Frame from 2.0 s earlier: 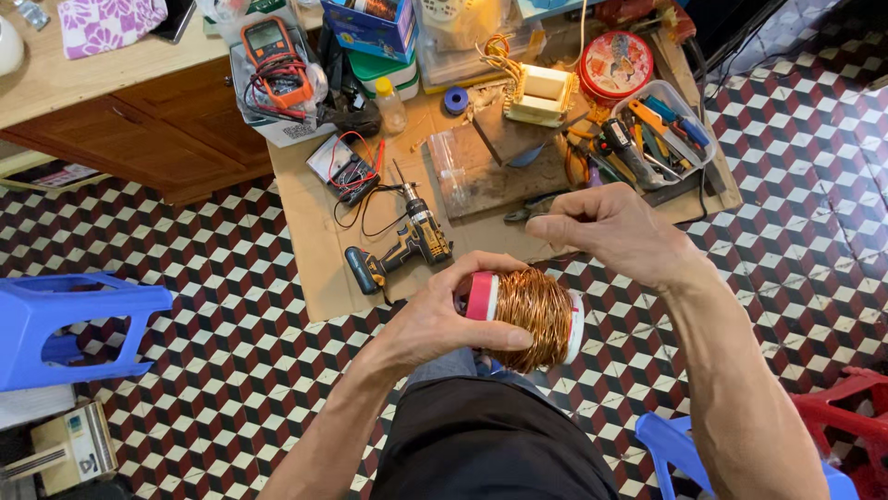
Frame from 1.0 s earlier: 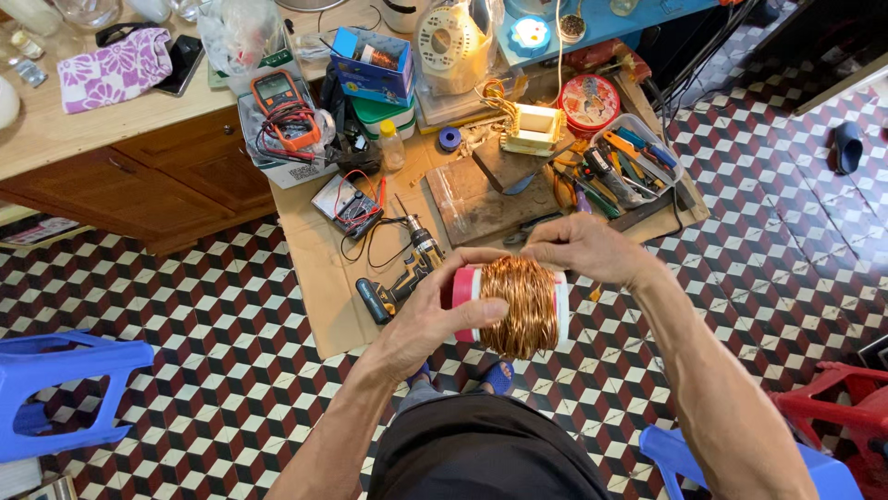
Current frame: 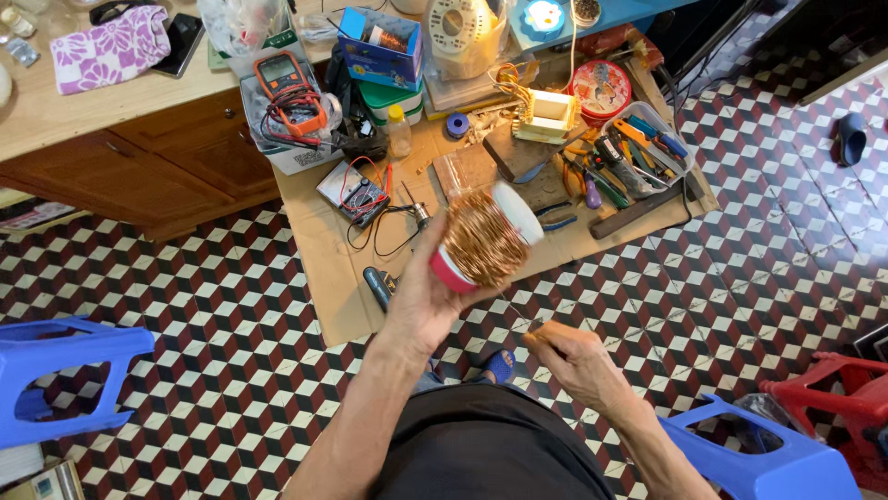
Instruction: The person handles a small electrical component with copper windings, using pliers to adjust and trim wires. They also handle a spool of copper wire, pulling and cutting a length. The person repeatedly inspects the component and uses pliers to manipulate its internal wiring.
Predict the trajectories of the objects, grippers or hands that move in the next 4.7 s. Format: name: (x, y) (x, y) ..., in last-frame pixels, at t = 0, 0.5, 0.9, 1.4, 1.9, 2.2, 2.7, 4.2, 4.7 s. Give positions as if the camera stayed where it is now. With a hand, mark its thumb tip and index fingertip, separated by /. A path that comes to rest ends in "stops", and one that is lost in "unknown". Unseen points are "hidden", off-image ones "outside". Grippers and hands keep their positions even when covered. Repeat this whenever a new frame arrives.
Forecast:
copper wire spool with pink cap: (484, 237) (404, 210) (500, 298) (512, 233) (525, 279) (546, 253) (555, 316) (530, 282) (529, 228)
left hand: (435, 220)/(468, 216) (342, 191)/(390, 184) (478, 258)/(485, 257) (479, 184)/(490, 201) (522, 236)/(510, 242) (529, 199)/(525, 214) (556, 268)/(549, 272) (526, 210)/(512, 260) (548, 228)/(508, 189)
right hand: (528, 340)/(535, 349) (571, 318)/(561, 336) (540, 171)/(559, 195) (521, 319)/(509, 330) (591, 249)/(587, 254) (543, 331)/(534, 340) (597, 266)/(592, 267) (548, 268)/(540, 281) (547, 227)/(534, 233)

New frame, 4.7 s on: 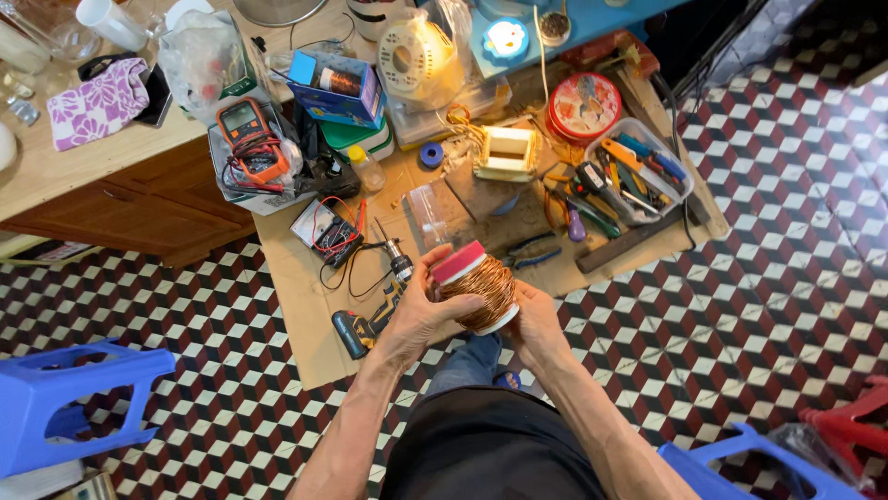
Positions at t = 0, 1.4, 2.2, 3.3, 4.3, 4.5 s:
copper wire spool with pink cap: (476, 287) (425, 205) (447, 192) (460, 193) (463, 188) (475, 191)
left hand: (479, 302)/(452, 246) (445, 217)/(415, 188) (467, 191)/(442, 176) (486, 201)/(428, 185) (490, 204)/(424, 157) (487, 223)/(452, 150)
right hand: (503, 280)/(491, 286) (514, 202)/(507, 182) (489, 181)/(481, 163) (508, 178)/(495, 180) (521, 177)/(511, 182) (517, 178)/(511, 150)

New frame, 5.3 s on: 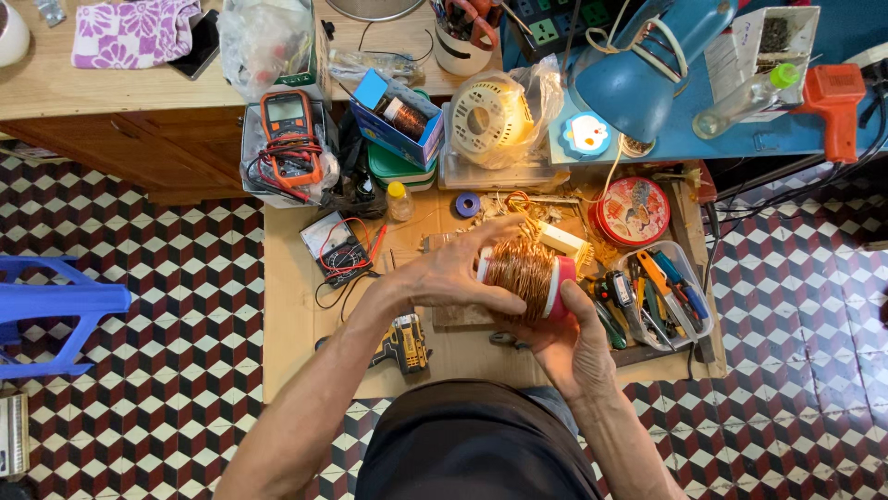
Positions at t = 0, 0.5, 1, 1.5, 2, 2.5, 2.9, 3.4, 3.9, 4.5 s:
copper wire spool with pink cap: (524, 278) (529, 261) (504, 274) (493, 271) (491, 290) (479, 265) (490, 262) (502, 261) (504, 269) (511, 284)
left hand: (514, 312)/(520, 215) (503, 266)/(529, 256) (488, 272)/(509, 263) (480, 270)/(492, 250) (499, 299)/(482, 252) (484, 265)/(465, 231) (481, 250)/(477, 229) (504, 247)/(485, 227) (517, 259)/(476, 233) (518, 261)/(500, 251)
right hand: (570, 286)/(536, 261) (541, 295)/(554, 263) (558, 273)/(556, 266) (608, 266)/(602, 262) (660, 250)/(659, 244) (635, 295)/(634, 288) (602, 321)/(594, 316) (588, 315)/(576, 315) (544, 281)/(546, 270) (545, 295)/(547, 276)

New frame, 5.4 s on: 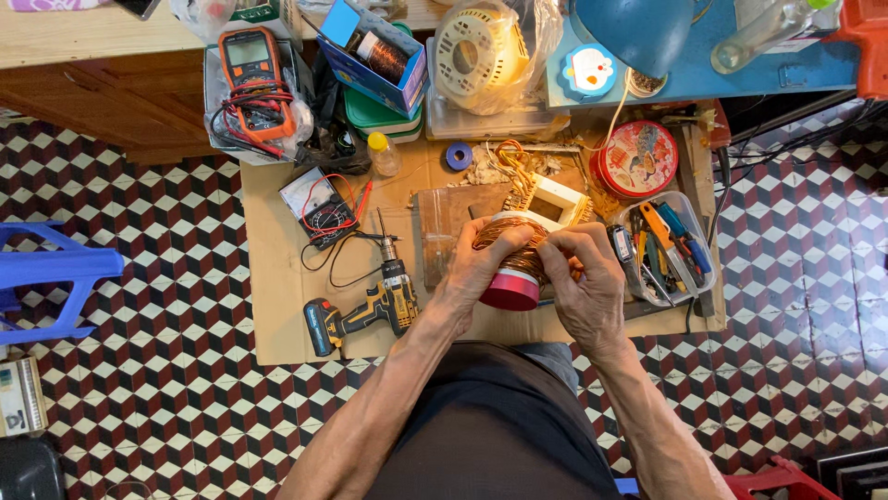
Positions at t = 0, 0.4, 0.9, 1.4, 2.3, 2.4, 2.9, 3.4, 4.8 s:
copper wire spool with pink cap: (513, 260) (507, 251) (502, 245) (493, 240) (490, 256) (491, 258) (484, 265) (501, 252) (503, 260)
left hand: (522, 234)/(502, 222) (512, 226)/(485, 218) (509, 229)/(472, 216) (527, 234)/(470, 196) (466, 229)/(492, 226) (463, 232)/(493, 227) (441, 229)/(505, 236) (457, 225)/(478, 224) (516, 254)/(493, 223)
right hand: (542, 249)/(545, 245) (545, 249)/(545, 240) (541, 258)/(543, 247) (534, 258)/(542, 253) (543, 258)/(540, 260) (542, 262)/(540, 263) (538, 268)/(526, 228) (550, 252)/(524, 235) (558, 239)/(564, 235)

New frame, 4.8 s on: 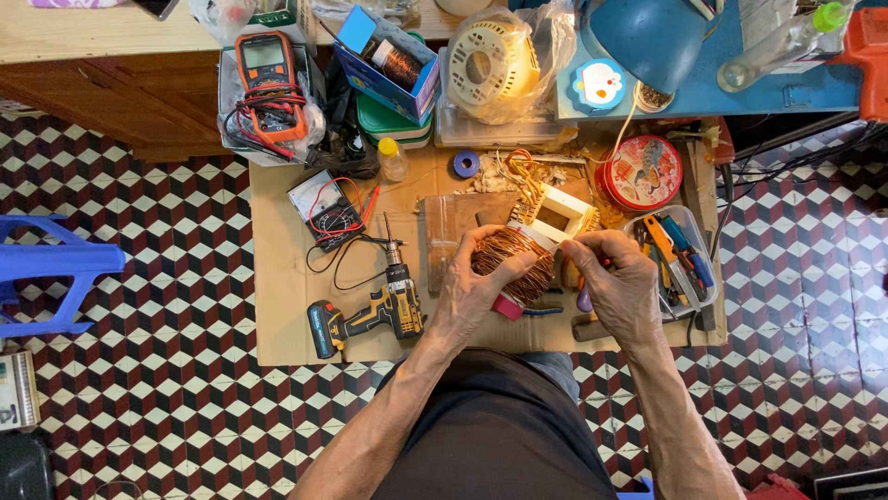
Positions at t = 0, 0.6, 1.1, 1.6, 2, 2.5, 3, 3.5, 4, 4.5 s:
copper wire spool with pink cap: (512, 268) (508, 254) (503, 266) (507, 269) (500, 257) (491, 267) (496, 271) (494, 264) (577, 253) outside
left hand: (526, 262)/(502, 231) (537, 268)/(493, 217) (516, 268)/(493, 230) (495, 249)/(492, 239) (460, 229)/(508, 234) (451, 234)/(498, 239) (455, 238)/(509, 247) (452, 236)/(501, 240) (538, 220)/(587, 229) (697, 180)/(697, 185)
right hand: (567, 249)/(572, 245) (551, 279)/(552, 275) (550, 254)/(555, 255) (545, 271)/(537, 261) (555, 256)/(551, 255) (538, 266)/(528, 251) (541, 262)/(516, 230) (563, 244)/(542, 211) (543, 303)/(628, 222) outside

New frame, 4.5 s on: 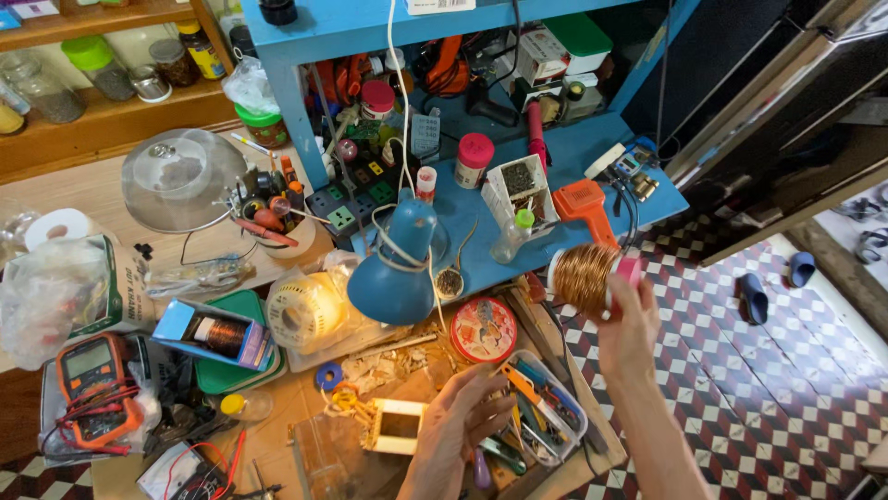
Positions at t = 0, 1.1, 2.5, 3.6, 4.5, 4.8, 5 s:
cream transformer bobbin with wire leads: (397, 425) (397, 425) (413, 407) (395, 422) stops
green-handled knife: (502, 453) hidden hidden hidden (445, 449) (437, 440) (442, 436)
left hand: (473, 377)/(487, 368) (483, 353)/(497, 345) (398, 414)/(397, 397) (389, 436)/(368, 421) (407, 457)/(357, 408) (429, 448)/(358, 402) (428, 451)/(364, 398)

